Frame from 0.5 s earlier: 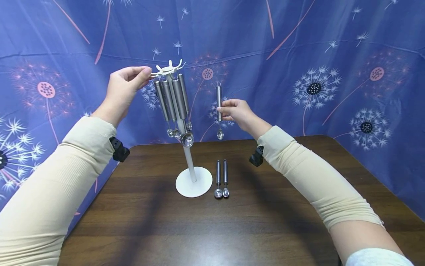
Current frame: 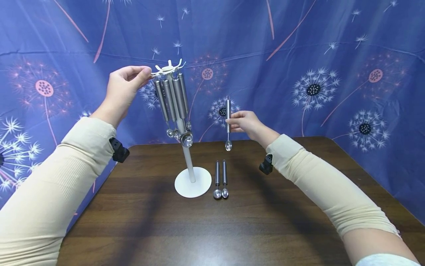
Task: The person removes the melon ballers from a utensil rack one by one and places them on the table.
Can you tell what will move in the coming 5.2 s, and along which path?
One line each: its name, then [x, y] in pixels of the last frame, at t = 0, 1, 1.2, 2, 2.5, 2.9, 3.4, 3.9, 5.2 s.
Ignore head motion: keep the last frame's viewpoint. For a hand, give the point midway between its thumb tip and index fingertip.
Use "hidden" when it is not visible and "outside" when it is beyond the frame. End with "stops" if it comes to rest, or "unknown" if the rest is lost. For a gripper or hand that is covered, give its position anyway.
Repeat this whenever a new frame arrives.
steel melon baller with small oval scoop: [228, 124] [233, 149] [233, 156] [232, 171] [232, 176] stops
right hand: [231, 119] [237, 144] [237, 151] [235, 166] [235, 173] stops

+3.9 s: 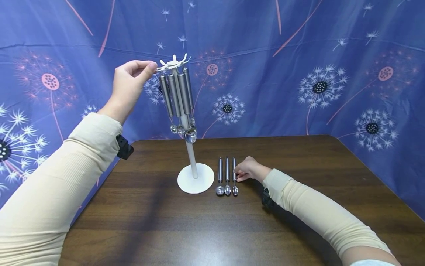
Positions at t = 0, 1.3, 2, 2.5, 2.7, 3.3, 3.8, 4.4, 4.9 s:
right hand: [240, 171] [240, 171] [239, 159] [231, 138] [222, 129] [206, 111] [196, 100] [194, 96] [198, 93]

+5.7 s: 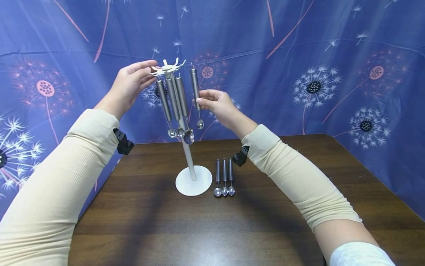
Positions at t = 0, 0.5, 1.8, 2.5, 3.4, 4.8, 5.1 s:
steel melon baller with small round scoop: [197, 97] [206, 105] [217, 118] [221, 127] [228, 137] [240, 157] [240, 164]
right hand: [200, 96] [209, 104] [220, 117] [224, 125] [232, 137] [244, 155] [244, 162]

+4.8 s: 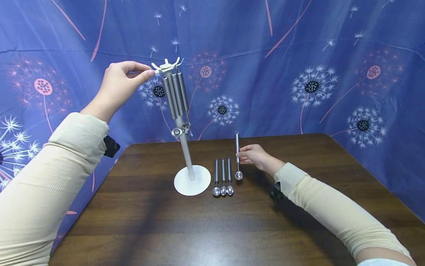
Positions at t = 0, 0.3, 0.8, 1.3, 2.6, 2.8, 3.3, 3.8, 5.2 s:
steel melon baller with small round scoop: [238, 156] [238, 163] [237, 172] [236, 175] stops
right hand: [242, 154] [242, 161] [241, 171] [240, 174] [242, 171] [242, 170] [239, 159] [232, 144] [191, 100]

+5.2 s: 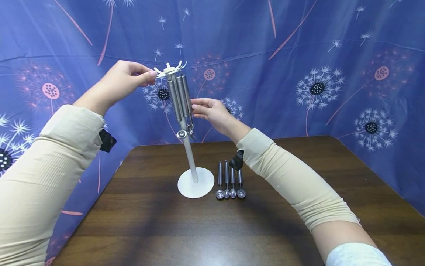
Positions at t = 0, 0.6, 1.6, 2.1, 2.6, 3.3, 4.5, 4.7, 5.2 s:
large steel melon baller: [189, 106] [188, 107] [199, 101] [211, 112] [227, 127] [241, 144] [249, 168] [250, 170] [250, 173]
right hand: [194, 103] [191, 104] [202, 99] [214, 110] [231, 125] [244, 140] [252, 164] [253, 167] [253, 171]

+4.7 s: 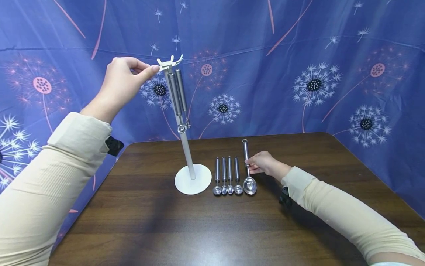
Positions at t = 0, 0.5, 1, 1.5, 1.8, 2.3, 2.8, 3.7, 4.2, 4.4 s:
large steel melon baller: [247, 166] [247, 170] [248, 173] [247, 175] stops
right hand: [250, 163] [251, 167] [251, 171] [251, 172] [251, 173] [250, 173] [253, 163] [234, 135] [219, 128] [214, 122]

